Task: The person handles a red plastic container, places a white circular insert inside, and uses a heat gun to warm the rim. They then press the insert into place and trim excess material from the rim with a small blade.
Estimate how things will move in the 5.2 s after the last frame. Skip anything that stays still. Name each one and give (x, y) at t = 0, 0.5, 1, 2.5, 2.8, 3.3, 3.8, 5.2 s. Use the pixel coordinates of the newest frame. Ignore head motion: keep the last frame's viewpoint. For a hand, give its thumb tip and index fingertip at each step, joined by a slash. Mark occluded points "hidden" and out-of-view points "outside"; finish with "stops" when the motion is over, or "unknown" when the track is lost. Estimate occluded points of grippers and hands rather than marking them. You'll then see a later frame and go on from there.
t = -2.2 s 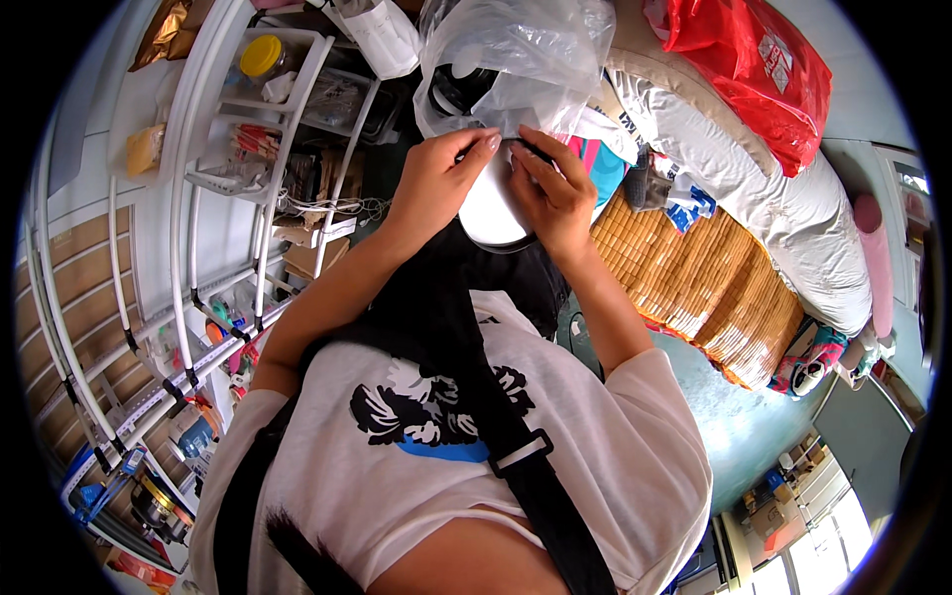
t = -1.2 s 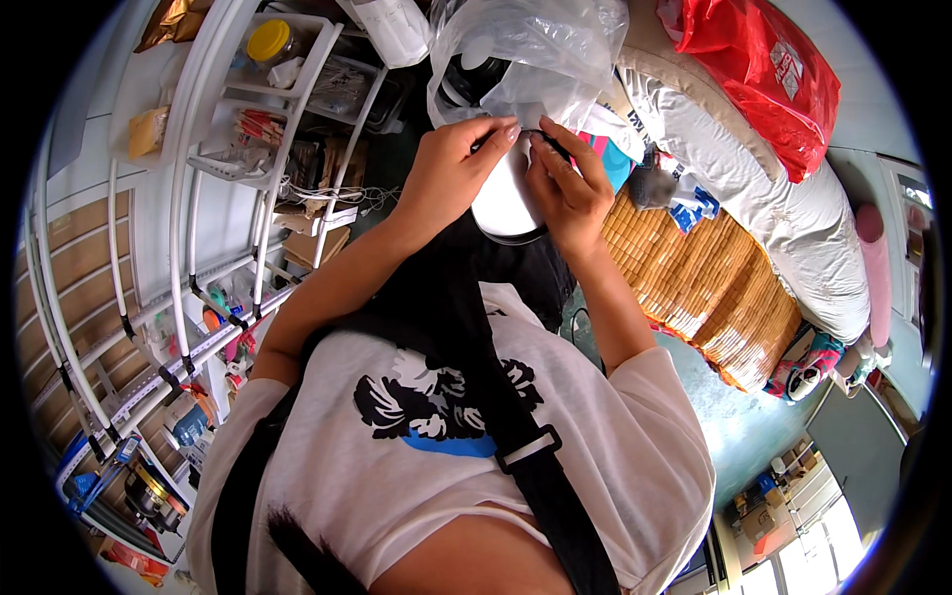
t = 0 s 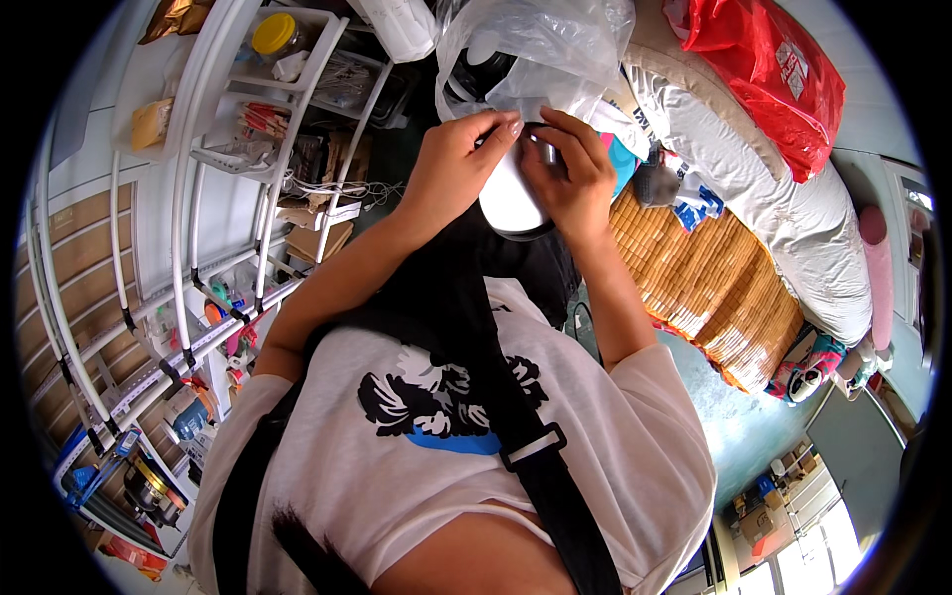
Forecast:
white circular foil seal insert: (510, 189) (528, 184) (537, 175) (545, 119) (551, 58) (548, 41) (564, 76) (365, 213)
black round lid: (519, 181) (534, 176) (541, 169) (563, 148) (596, 127) (581, 114) (596, 117) (555, 122)
left hand: (514, 128)/(513, 116) (522, 122)/(521, 113) (534, 116)/(533, 102) (555, 197)/(560, 178) (596, 167)/(586, 122) (576, 151)/(562, 117) (564, 226)/(573, 200) (321, 231)/(345, 229)
right hand: (533, 144)/(538, 131) (545, 129)/(549, 124) (553, 117)/(560, 114) (643, 115)/(511, 47) (671, 80)/(521, 31) (676, 64)/(523, 12) (709, 116)/(547, 17) (590, 82)/(548, 81)

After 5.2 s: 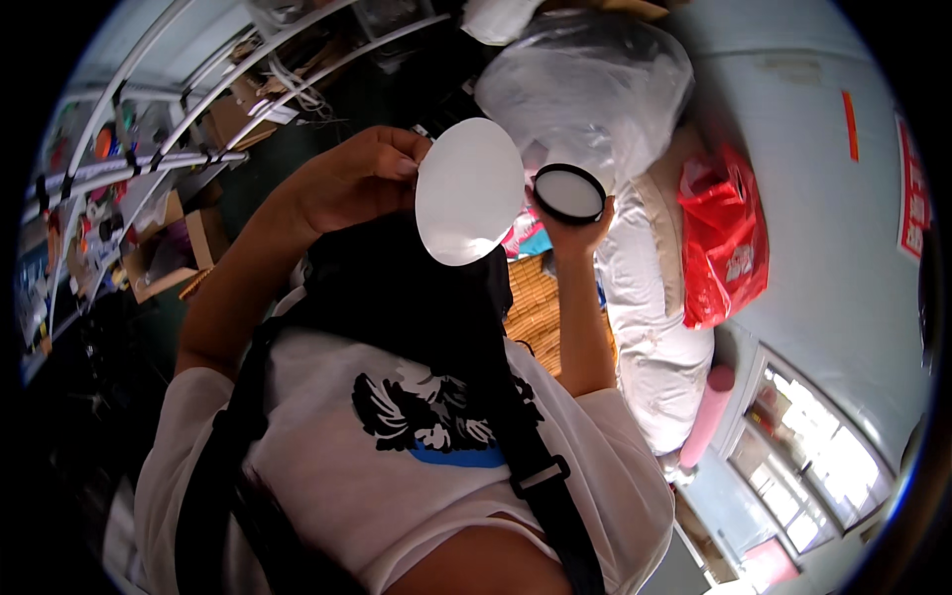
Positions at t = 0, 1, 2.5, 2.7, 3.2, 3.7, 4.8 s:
white circular foil seal insert: (470, 192) (122, 334) (143, 501) (139, 498) (165, 520) stops
left hand: (409, 170)/(425, 184) (149, 374)/(144, 373) (152, 497)/(151, 493) (149, 500)/(149, 495) (168, 521)/(173, 519) stops
right hand: (621, 191)/(587, 161) (112, 288)/(118, 292) (137, 498)/(138, 496) (133, 498)/(133, 497) (162, 525)/(164, 526) stops

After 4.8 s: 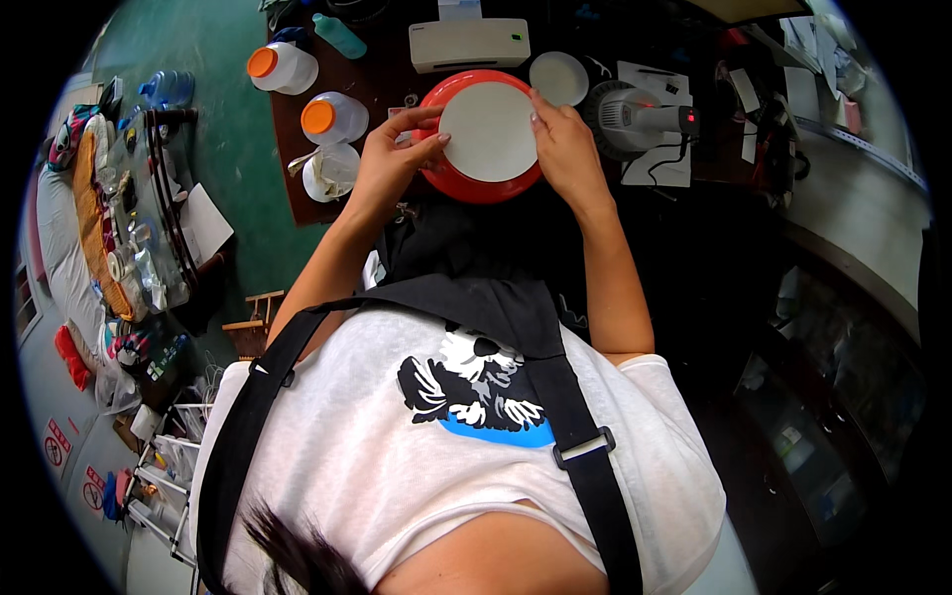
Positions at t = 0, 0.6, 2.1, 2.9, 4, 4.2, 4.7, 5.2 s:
white circular foil seal insert: (488, 131) (484, 132) (489, 137) (461, 132) hidden hidden hidden hidden
silver round jar lid: (558, 79) (558, 79) (557, 80) (575, 161) (468, 143) (470, 137) stops
left hand: (448, 137)/(443, 114) (442, 133)/(439, 114) (438, 138)/(435, 116) (402, 162)/(474, 148) (487, 189)/(452, 107) (487, 185)/(455, 109) (489, 182)/(451, 107) (489, 176)/(471, 117)
right hand: (534, 115)/(532, 90) (523, 114)/(526, 87) (561, 91)/(577, 104) (578, 227)/(610, 201) (501, 184)/(464, 85) (501, 180)/(466, 85) (501, 177)/(466, 89) (492, 176)/(460, 90)

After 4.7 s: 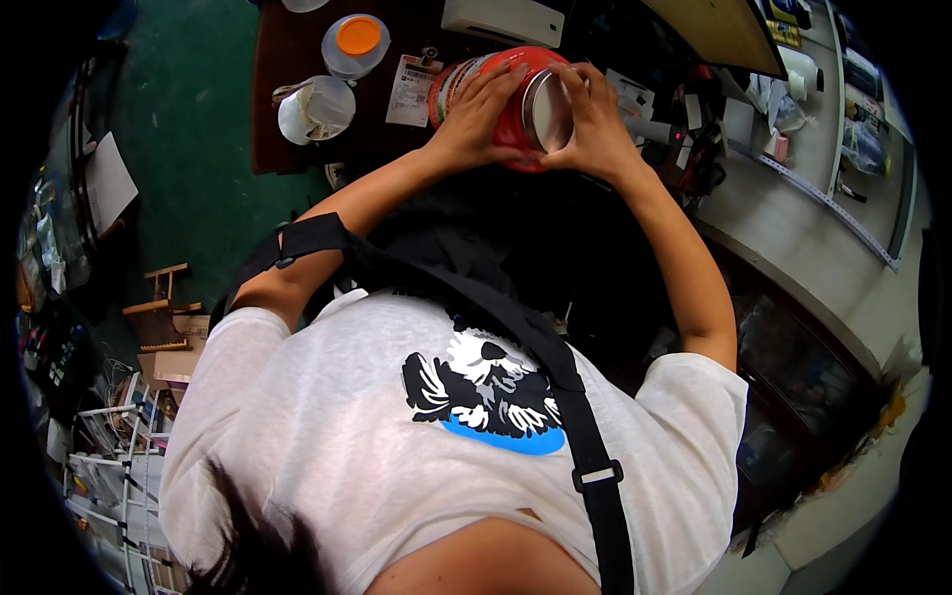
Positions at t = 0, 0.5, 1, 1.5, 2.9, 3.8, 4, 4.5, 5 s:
silver round jar lid: (552, 112) (552, 108) (547, 109) (551, 105) (551, 110) (559, 108) (565, 116) (561, 111) (577, 125)
left hand: (524, 153)/(525, 76) (524, 148)/(546, 92) (521, 142)/(525, 72) (521, 148)/(525, 63) (527, 148)/(523, 70) (526, 149)/(535, 70) stops
right hand: (540, 152)/(551, 66) (533, 149)/(549, 65) (522, 140)/(547, 70) (517, 92)/(545, 50) (531, 144)/(534, 74) (539, 141)/(556, 67) (568, 150)/(532, 102) (547, 151)/(552, 63) (589, 145)/(543, 115)

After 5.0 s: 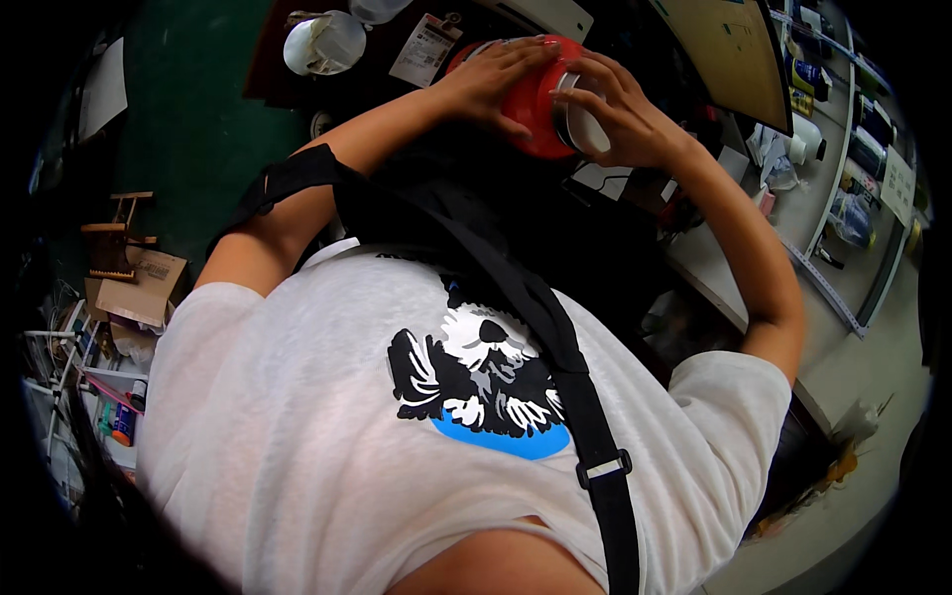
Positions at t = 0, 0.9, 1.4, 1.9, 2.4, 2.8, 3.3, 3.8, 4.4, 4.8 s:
silver round jar lid: (585, 113) (677, 112) (649, 134) (662, 126) (569, 102) (568, 100) (578, 111) (577, 110) (567, 103) (558, 103)
left hand: (525, 127)/(558, 51) (523, 133)/(559, 52) (607, 173)/(644, 134) (573, 129)/(596, 53) (526, 147)/(552, 60) (527, 147)/(551, 61) (529, 147)/(552, 63) (529, 148)/(553, 63) (523, 148)/(550, 64) (519, 148)/(549, 63)
right hand: (590, 138)/(554, 92) (720, 131)/(675, 60) (729, 143)/(651, 81) (683, 135)/(675, 80) (545, 128)/(592, 55) (537, 120)/(584, 55) (575, 145)/(587, 67) (584, 142)/(566, 64) (555, 132)/(586, 66) (553, 150)/(549, 87)

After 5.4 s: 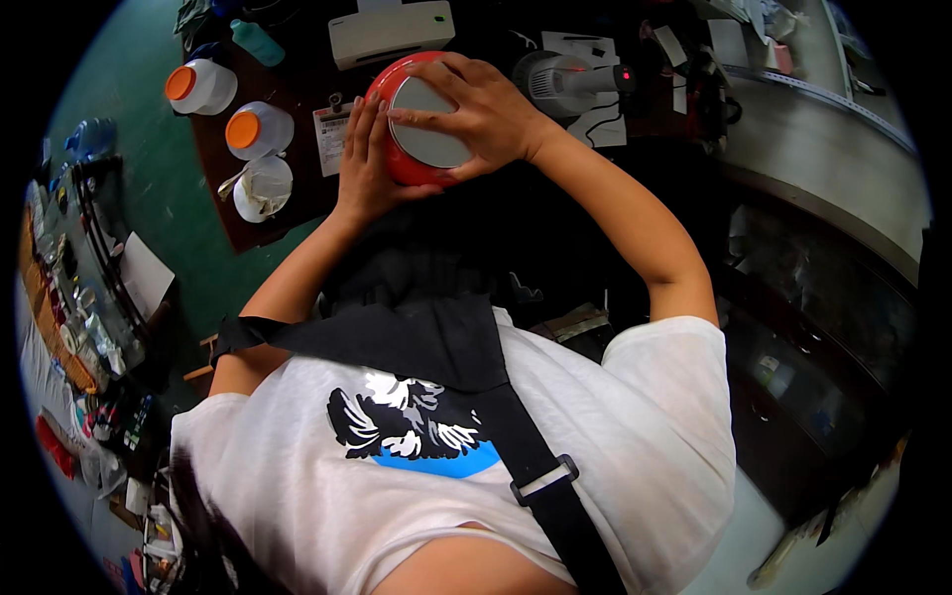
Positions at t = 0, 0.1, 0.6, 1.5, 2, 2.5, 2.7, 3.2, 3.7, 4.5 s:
gray handheld heat sealer: (568, 82) (568, 82) (569, 81) (589, 117) (520, 109) (509, 98) (508, 96) (505, 92) (526, 93) (528, 94)
left hand: (439, 182)/(388, 104) (440, 182)/(389, 104) (413, 177)/(382, 103) (356, 97)/(360, 62) (500, 183)/(445, 45) (525, 176)/(468, 46) (526, 179)/(471, 49) (523, 179)/(476, 50) (517, 174)/(470, 49) (516, 171)/(466, 49)
right hand: (442, 166)/(393, 116) (439, 166)/(395, 113) (559, 83)/(597, 89) (649, 91)/(704, 43) (530, 75)/(571, 13) (542, 98)/(576, 26) (545, 105)/(574, 28) (540, 106)/(565, 50) (514, 101)/(545, 62) (509, 98)/(539, 61)

